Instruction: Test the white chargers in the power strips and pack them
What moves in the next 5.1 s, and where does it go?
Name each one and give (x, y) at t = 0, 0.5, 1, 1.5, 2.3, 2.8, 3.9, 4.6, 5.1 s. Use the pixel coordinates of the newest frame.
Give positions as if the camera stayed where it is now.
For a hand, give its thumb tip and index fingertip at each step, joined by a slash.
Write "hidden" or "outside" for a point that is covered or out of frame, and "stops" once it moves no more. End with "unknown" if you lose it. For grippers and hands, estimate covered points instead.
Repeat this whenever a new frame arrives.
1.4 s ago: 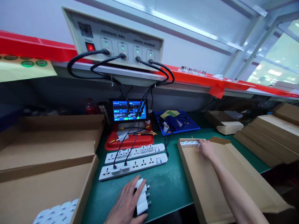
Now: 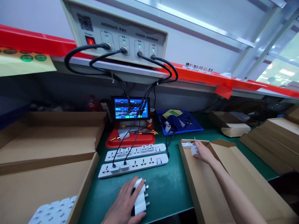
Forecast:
stack of white chargers: (140, 197) (140, 196) (141, 195) (141, 194) (140, 198) (141, 197) (131, 190) (132, 192) (132, 194)
stack of white chargers: (194, 149) (191, 151) (191, 152) (192, 153) (189, 155) (189, 152) hidden hidden (148, 185)
left hand: (139, 208)/(143, 182) (139, 209)/(143, 181) (140, 210)/(143, 182) (139, 204)/(144, 179) (140, 207)/(143, 182) (140, 207)/(146, 181) (138, 207)/(135, 173) unknown
right hand: (196, 154)/(193, 145) (192, 158)/(188, 144) (192, 160)/(188, 147) (194, 161)/(190, 147) (187, 160)/(187, 150) (188, 158)/(189, 145) unknown

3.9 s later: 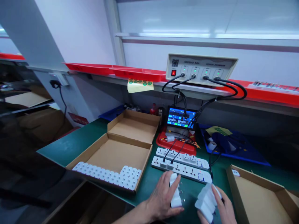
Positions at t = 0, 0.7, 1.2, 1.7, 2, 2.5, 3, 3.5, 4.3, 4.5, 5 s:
stack of white chargers: (176, 192) (176, 194) (176, 196) (171, 197) (179, 199) (172, 198) (173, 192) stops
stack of white chargers: hidden hidden (196, 197) (182, 198) (191, 205) (193, 206) (194, 201) stops
black test cable: (180, 149) (180, 149) (180, 149) (180, 149) (180, 149) (180, 149) (180, 149) (180, 149) (180, 149) (180, 151) (199, 151)

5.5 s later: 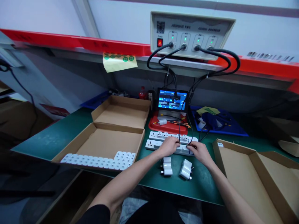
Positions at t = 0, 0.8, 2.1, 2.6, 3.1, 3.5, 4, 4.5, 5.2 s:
pair of white chargers: (158, 146) (161, 146) (146, 146) (108, 158) (109, 154) stops
black test cable: (179, 129) (182, 130) (182, 130) (182, 130) (182, 130) (182, 130) (182, 130) (182, 130) (161, 125)
black test cable: (192, 132) (191, 134) (191, 134) (191, 134) (191, 134) (191, 134) (191, 134) (192, 134) (176, 131)
left hand: (179, 144)/(180, 147) (162, 147)/(163, 143) (151, 148)/(149, 138) (117, 145)/(114, 152) (169, 174)/(172, 168) (163, 167)/(165, 160) (155, 144)/(158, 142) (172, 147)/(172, 142) (159, 139)/(159, 142)
right hand: (188, 146)/(189, 150) (177, 149)/(178, 150) (178, 157)/(177, 148) (186, 166)/(183, 159) (176, 149)/(172, 144) (170, 144)/(165, 141) (167, 146)/(163, 143) (189, 147)/(190, 149) (170, 144)/(169, 146)

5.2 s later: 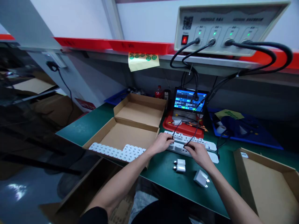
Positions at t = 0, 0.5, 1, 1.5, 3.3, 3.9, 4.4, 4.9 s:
pair of white chargers: hidden hidden hidden (193, 151) (120, 150) (121, 146) stops
left hand: (174, 140)/(174, 143) (171, 141)/(171, 144) (171, 141)/(170, 145) (172, 141)/(172, 139) (131, 140)/(129, 142) (183, 175)/(184, 175) (191, 151)/(193, 151) (193, 154)/(195, 150)
right hand: (186, 147)/(184, 148) (181, 144)/(180, 146) (181, 143)/(180, 145) (188, 146)/(188, 144) (200, 173)/(202, 175) (205, 156)/(200, 150) (205, 157)/(200, 152) (198, 153)/(196, 151)

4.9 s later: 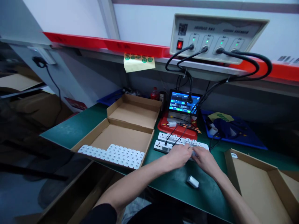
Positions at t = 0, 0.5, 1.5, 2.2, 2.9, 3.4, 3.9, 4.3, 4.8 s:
stack of white chargers: (193, 182) (193, 182) (193, 182) (193, 182) (193, 182) (185, 168) (179, 156) (174, 148) (171, 148)
pair of white chargers: (166, 148) (166, 148) (166, 148) (170, 148) (171, 146) (123, 138) (103, 149) (105, 146) (105, 146)
black test cable: (171, 132) (172, 131) (191, 133) (193, 135) stops
black test cable: (183, 134) (184, 134) (203, 138) stops
left hand: (186, 154)/(189, 151) (165, 144)/(166, 145) (189, 149)/(188, 151) (164, 147)/(166, 144) (170, 143)/(173, 138) (131, 140)/(129, 134) (118, 138)/(117, 141) (176, 168)/(177, 166) (165, 150)/(167, 147)
right hand: (192, 154)/(190, 152) (175, 144)/(175, 146) (197, 152)/(197, 156) (178, 150)/(175, 147) (176, 147)/(174, 143) unknown

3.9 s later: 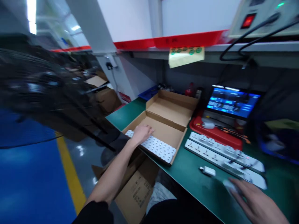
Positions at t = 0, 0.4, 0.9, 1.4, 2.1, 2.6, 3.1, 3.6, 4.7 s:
stack of white chargers: (218, 167) (212, 156) (208, 154) (213, 156) (213, 156) (213, 156) (213, 156) (213, 156) hidden
pair of white chargers: (236, 169) (236, 169) (236, 169) (236, 169) (236, 169) (235, 169) (234, 168) (233, 167) (216, 159)
black test cable: (242, 148) (242, 148) (242, 148) (242, 148) (241, 142) (209, 132) (210, 132) (214, 134) (214, 134)
black test cable: (256, 162) (256, 162) (256, 162) (256, 162) (269, 157) (229, 141) (226, 140) (228, 142) (228, 142)
left hand: (155, 130)/(153, 133) (213, 179)/(214, 177) (201, 154)/(203, 151) (198, 151)/(199, 151) (235, 161)/(234, 164) (202, 145)/(200, 148) (202, 145)/(201, 148) (206, 147)/(205, 146) (217, 163)/(214, 147)

